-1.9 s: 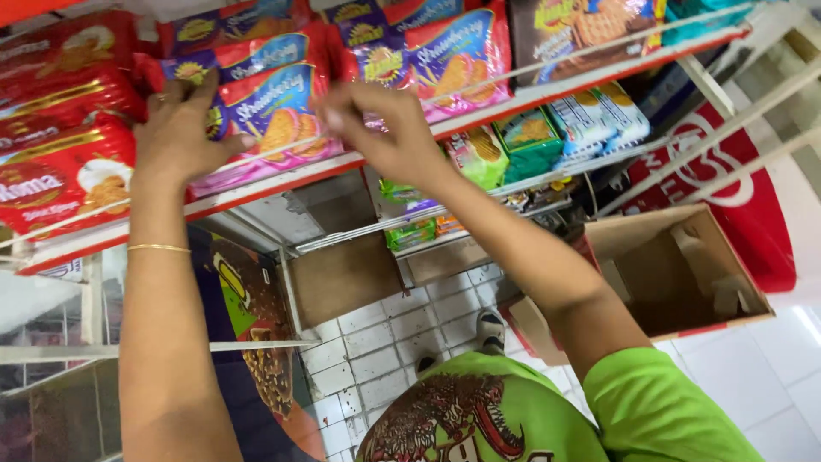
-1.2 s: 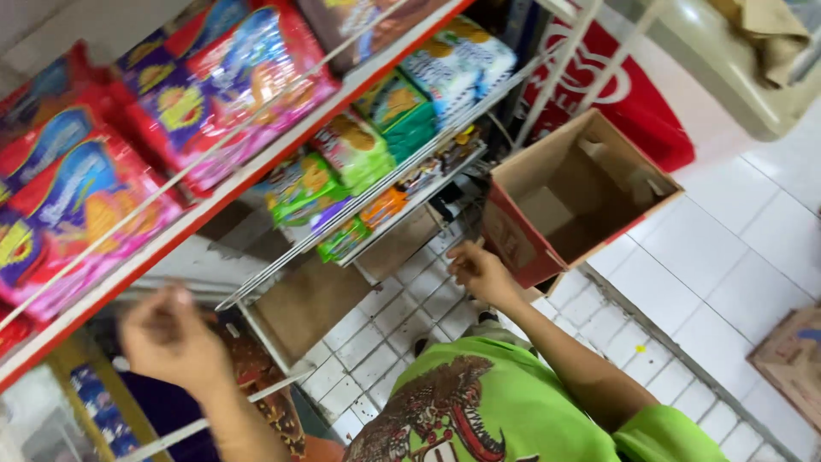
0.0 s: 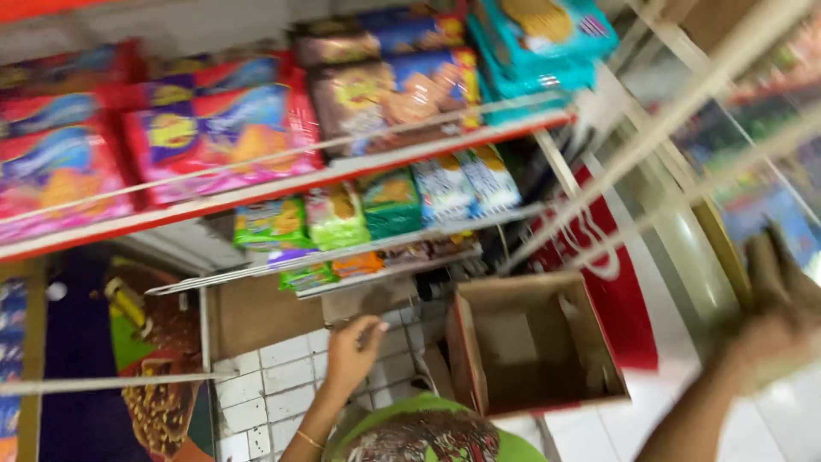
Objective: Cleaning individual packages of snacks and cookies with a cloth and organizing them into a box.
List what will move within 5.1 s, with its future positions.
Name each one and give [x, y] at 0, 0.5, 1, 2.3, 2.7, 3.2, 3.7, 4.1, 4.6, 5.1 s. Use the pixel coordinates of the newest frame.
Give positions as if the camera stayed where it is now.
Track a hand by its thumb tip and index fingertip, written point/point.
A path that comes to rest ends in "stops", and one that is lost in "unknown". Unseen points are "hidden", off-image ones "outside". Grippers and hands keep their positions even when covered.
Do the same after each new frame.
beige cleaning cloth: [776, 302] [415, 308] [336, 344] [279, 302] [302, 328] [305, 318] [330, 293] [217, 269] [209, 290] [208, 303]
green Malkist cracker pack: [269, 219] [269, 219] [269, 219] [269, 219] [296, 224] [291, 217] [255, 256] [242, 297] [282, 309] [334, 325]
left hand: [383, 326]/[382, 321] [395, 334]/[400, 305] [329, 355]/[325, 342] [239, 265]/[236, 258] [271, 221]/[269, 223] [270, 217]/[253, 216] [225, 249]/[204, 232] [170, 245]/[222, 246] [220, 259]/[245, 272] [292, 338]/[303, 240]
right hand: [781, 308]/[784, 292] [459, 305]/[453, 304] [393, 318]/[387, 294] [321, 286]/[305, 279] [356, 307]/[341, 292] [354, 320]/[356, 308] [346, 300]/[368, 296] [255, 303]/[249, 302] [265, 308]/[267, 295] [290, 337]/[285, 300]

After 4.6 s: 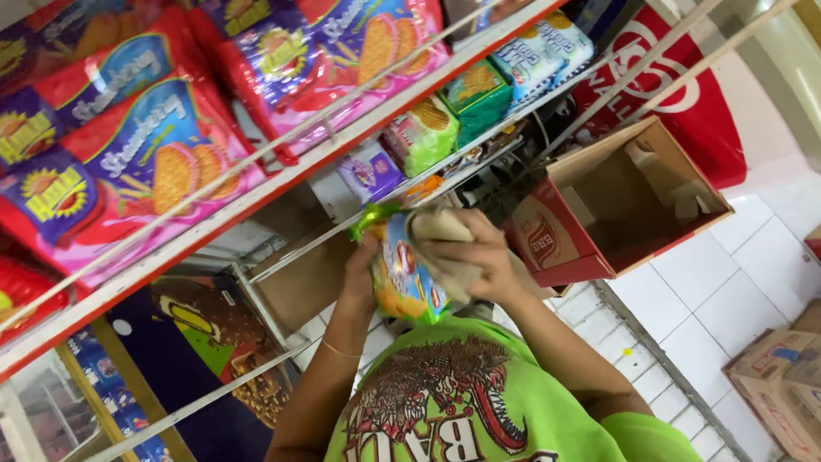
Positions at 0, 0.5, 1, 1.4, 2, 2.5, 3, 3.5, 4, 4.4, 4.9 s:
beige cleaning cloth: [444, 248] [505, 255] [539, 198] [606, 274] [743, 233] [723, 177] [675, 192] [649, 200] [633, 205] [616, 207] [652, 186]
green Malkist cracker pack: [403, 267] [471, 262] [527, 258] [564, 171] [608, 204] [705, 181] [603, 222] [600, 192] [571, 191] stops
left hand: [364, 227]/[387, 235] [498, 278]/[472, 176] [491, 191]/[469, 175] [502, 142]/[522, 135] [560, 164]/[573, 164] [673, 134]/[651, 127] [587, 180]/[575, 175] [541, 212]/[534, 210] [495, 173]/[496, 172] [411, 149]/[400, 160] [332, 148]/[319, 152]
right hand: [450, 259]/[442, 246] [553, 268]/[497, 239] [564, 237]/[557, 209] [615, 285]/[602, 255] [720, 229]/[711, 231] [692, 216]/[686, 190] [594, 209]/[593, 214] [591, 202]/[583, 202] [638, 203]/[622, 203] [639, 192]/[626, 188] [675, 175]/[657, 174]

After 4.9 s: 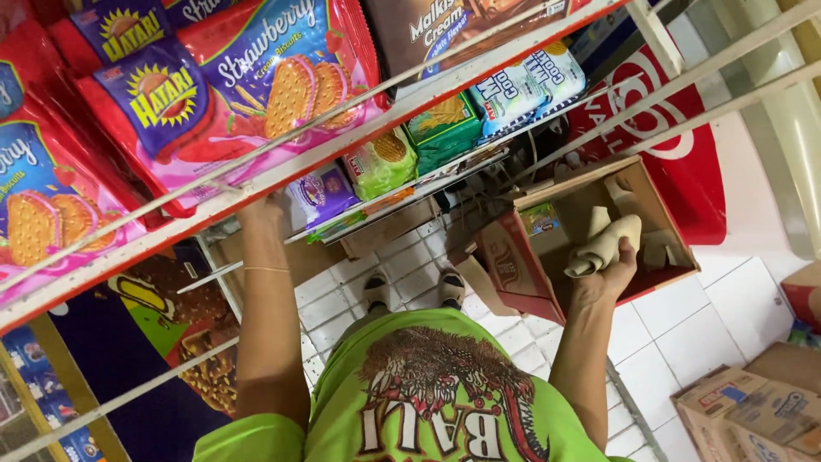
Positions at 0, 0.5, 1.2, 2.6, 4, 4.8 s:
beige cleaning cloth: [604, 245] [585, 223] [366, 246] [438, 253] [669, 218] [575, 221]
blue and white Malkist cracker pack: hidden hidden [419, 223] [471, 191] [658, 242] [600, 196]
left hand: [258, 166]/[247, 166] [238, 169]/[257, 171] [378, 271]/[350, 238] [412, 209]/[436, 215] [590, 229]/[569, 185] [416, 226]/[415, 221]
right hand: [629, 239]/[612, 233] [606, 225]/[589, 208] [392, 279]/[383, 259] [447, 282]/[439, 260] [652, 247]/[648, 233] [579, 204]/[578, 197]

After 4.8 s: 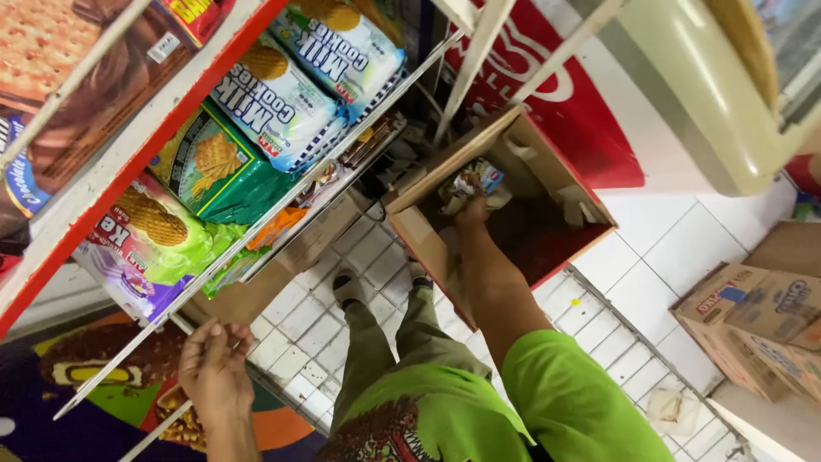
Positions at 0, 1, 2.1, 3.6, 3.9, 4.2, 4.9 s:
beige cleaning cloth: [472, 201] [503, 173] [445, 225] [254, 246] [244, 304] [321, 319] [385, 320]
purple Nabati wafer pack: [132, 278] [132, 278] [184, 258] [209, 334] [243, 284] [266, 268] [324, 252]
left hand: [217, 329]/[216, 322] [131, 283]/[125, 284] [154, 263]/[140, 256] [184, 444]/[185, 347] [198, 335]/[244, 323] [223, 331]/[236, 270] [307, 342]/[298, 251]
right hand: [471, 182]/[470, 174] [508, 161]/[496, 161] [442, 222]/[450, 212] [239, 275]/[251, 277] [242, 345]/[239, 334] [302, 373]/[321, 351] [347, 363]/[368, 317]

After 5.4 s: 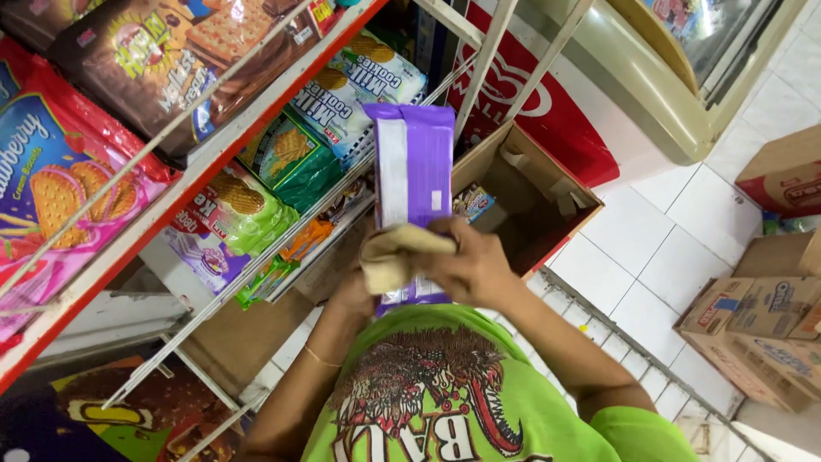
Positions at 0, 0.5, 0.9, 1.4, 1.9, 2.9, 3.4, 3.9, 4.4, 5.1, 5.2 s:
beige cleaning cloth: [400, 254] [424, 187] [482, 236] [529, 173] [469, 184] [478, 172] [498, 190] [454, 208] [424, 184] [385, 176] [342, 258]
purple Nabati wafer pack: [413, 199] [416, 212] [463, 212] [507, 204] [461, 198] [447, 200] stops
purple Nabati wafer pack: [209, 257] [209, 257] [209, 257] [209, 257] [209, 257] [209, 257] [209, 257] [212, 246] [178, 305] [287, 245] [295, 228]
left hand: [411, 274]/[401, 221] [399, 230]/[412, 206] [456, 198]/[469, 190] [460, 192]/[476, 198] [346, 246]/[355, 235] [215, 268]/[201, 261] [197, 246]/[184, 253] [195, 234]/[172, 232] [158, 309]/[165, 297] [240, 263]/[308, 253] [248, 236]/[320, 238]
right hand: [424, 265]/[416, 258] [433, 226]/[432, 205] [475, 292]/[474, 241] [521, 219]/[524, 191] [473, 210]/[465, 190] [484, 178]/[483, 171] [487, 191]/[497, 181] [442, 210]/[455, 199] [411, 194]/[420, 179] [382, 202]/[390, 186] [351, 285]/[358, 254]

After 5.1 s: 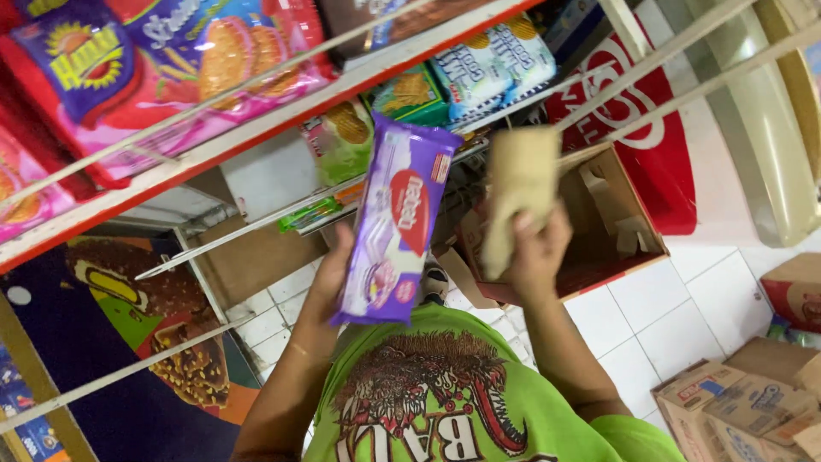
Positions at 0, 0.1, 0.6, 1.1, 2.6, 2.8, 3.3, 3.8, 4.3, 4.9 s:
beige cleaning cloth: [520, 190] [445, 253] [511, 164] [589, 189] [486, 278] [511, 214] [642, 199] [500, 301] [554, 273] [604, 183]
purple Nabati wafer pack: [396, 221] [418, 211] [443, 252] [482, 214] [528, 184] [533, 238] [521, 226] [485, 183] [518, 226] [514, 251]
left hand: [341, 220]/[399, 230] [362, 198]/[423, 224] [399, 228]/[443, 245] [442, 212]/[467, 214] [481, 177]/[525, 174] [495, 188]/[547, 174] [493, 206]/[521, 197] [448, 175]/[467, 170] [499, 195]/[501, 153] [524, 210]/[523, 187]
right hand: [508, 215]/[518, 200] [444, 283]/[462, 256] [502, 200]/[511, 190] [553, 195]/[559, 201] [499, 294]/[480, 280] [518, 246]/[511, 230] [612, 203]/[618, 208] [513, 327]/[513, 325] [535, 301]/[535, 276] [586, 182]/[591, 190]

